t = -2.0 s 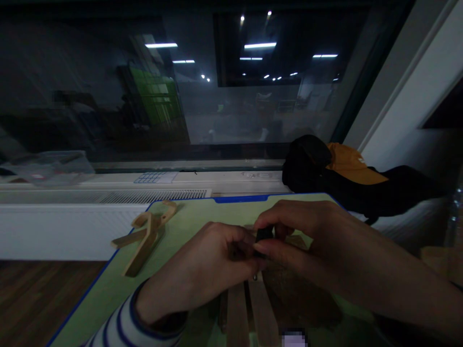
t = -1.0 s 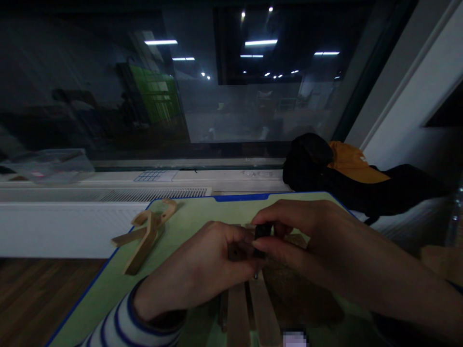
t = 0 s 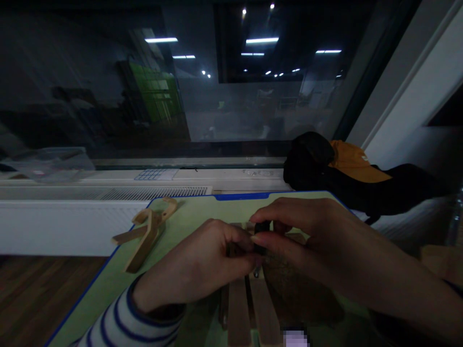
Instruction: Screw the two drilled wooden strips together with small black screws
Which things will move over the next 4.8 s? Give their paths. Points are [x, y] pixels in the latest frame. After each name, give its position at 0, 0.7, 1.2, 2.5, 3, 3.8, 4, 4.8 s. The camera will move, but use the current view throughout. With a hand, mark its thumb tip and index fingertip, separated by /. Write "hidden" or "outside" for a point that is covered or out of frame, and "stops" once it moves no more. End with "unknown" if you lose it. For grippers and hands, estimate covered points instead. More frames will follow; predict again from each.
left hand: [258, 258]/[264, 269] [264, 260]/[272, 264] [261, 259]/[267, 261] [264, 261]/[267, 267] [265, 260]/[264, 266] [268, 260]/[268, 265] [267, 259]/[268, 261] [263, 257]/[267, 262]
right hand: [258, 238]/[251, 238] [262, 240]/[250, 245] [261, 238]/[253, 236] [266, 243]/[254, 235] [267, 242]/[255, 247] [268, 245]/[254, 246] [267, 241]/[255, 243] [264, 242]/[251, 233]

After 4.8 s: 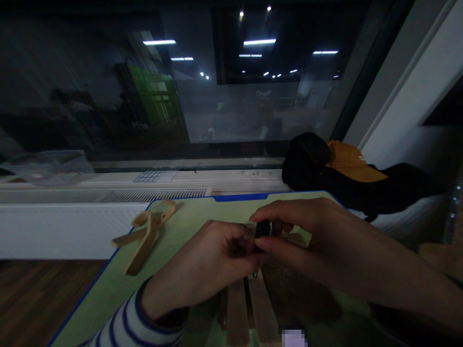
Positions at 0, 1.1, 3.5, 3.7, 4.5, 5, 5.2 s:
stubby black screwdriver: [261, 237] [261, 243] [256, 232] [256, 236] [261, 249] [261, 245] [264, 250]
right hand: [261, 242]/[248, 234] [265, 246]/[251, 241] [257, 246]/[248, 228] [256, 244]/[243, 228] [264, 240]/[244, 235] [272, 249]/[249, 233] [273, 249]/[252, 234]

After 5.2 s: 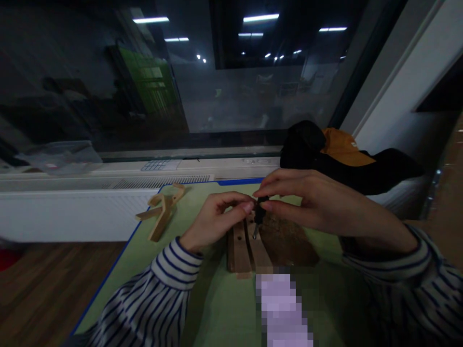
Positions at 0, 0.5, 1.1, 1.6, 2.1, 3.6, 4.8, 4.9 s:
left hand: [253, 209]/[257, 209] [264, 222]/[260, 220] [261, 225]/[262, 221] [245, 207]/[254, 199] [250, 205]/[257, 204] [263, 223]/[260, 222] stops

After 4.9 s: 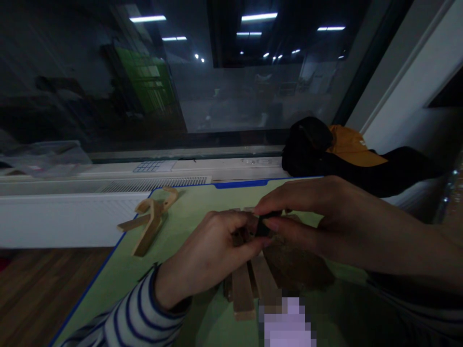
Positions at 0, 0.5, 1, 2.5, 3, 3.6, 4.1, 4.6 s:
right hand: [274, 228]/[255, 226] [273, 228]/[259, 231] [270, 226]/[253, 222] [269, 224]/[250, 219] [270, 224]/[256, 228] [266, 225]/[255, 227] [266, 227]/[252, 221] [267, 225]/[251, 216]

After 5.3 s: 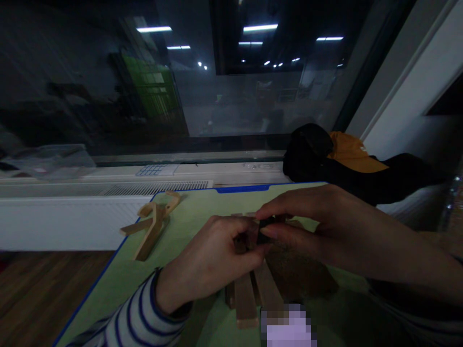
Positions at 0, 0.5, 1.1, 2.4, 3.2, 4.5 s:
left hand: [265, 246]/[264, 248] [263, 245]/[263, 250] [263, 247]/[264, 250] [264, 248]/[265, 249] [259, 331]/[264, 286] outside/[267, 294]
right hand: [270, 235]/[260, 235] [267, 234]/[257, 231] [268, 234]/[259, 230] [271, 235]/[258, 232] [269, 232]/[255, 226] [271, 229]/[250, 221]

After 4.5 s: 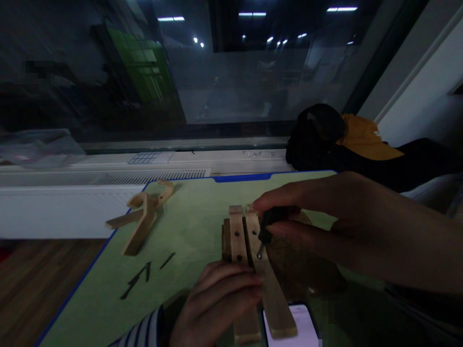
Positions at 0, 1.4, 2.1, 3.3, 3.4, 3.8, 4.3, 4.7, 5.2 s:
right hand: [277, 227]/[251, 216] [274, 233]/[247, 218] [271, 227]/[249, 212] [269, 228]/[245, 214] [269, 231]/[246, 213] [271, 234]/[248, 223] unknown

